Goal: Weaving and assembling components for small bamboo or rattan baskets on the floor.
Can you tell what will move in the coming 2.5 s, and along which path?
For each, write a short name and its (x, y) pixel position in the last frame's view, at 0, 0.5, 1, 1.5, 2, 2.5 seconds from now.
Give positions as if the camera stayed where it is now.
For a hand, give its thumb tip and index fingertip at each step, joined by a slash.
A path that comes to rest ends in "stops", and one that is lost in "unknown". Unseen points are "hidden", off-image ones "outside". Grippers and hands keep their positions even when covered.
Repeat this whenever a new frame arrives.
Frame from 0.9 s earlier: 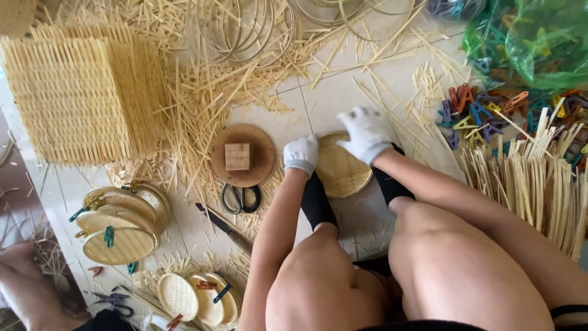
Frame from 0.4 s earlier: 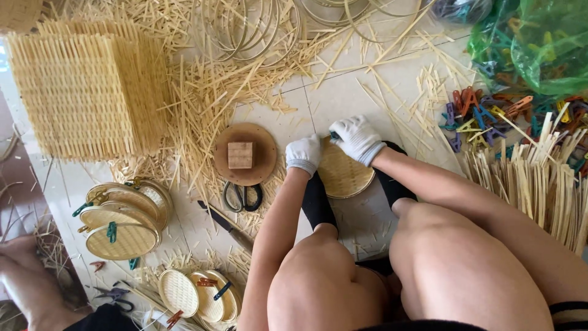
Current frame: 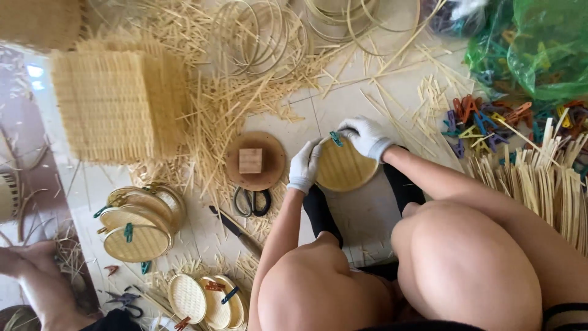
round woven bamboo tray: (345, 162) (333, 184) (326, 139) (318, 126) (324, 179) (333, 183)
teal plastic clip: (335, 139) (331, 168) (374, 99) (372, 99) (366, 152) (361, 203)
left hand: (319, 146)/(320, 141) (310, 170)/(310, 159) (293, 181)/(294, 164) (287, 173)/(284, 154) (300, 175)/(294, 163) (303, 181)/(302, 167)
right hand: (342, 135)/(340, 132) (335, 156)/(328, 148) (372, 101)/(368, 94) (372, 103)/(367, 96) (325, 157)/(320, 133) (332, 158)/(322, 148)

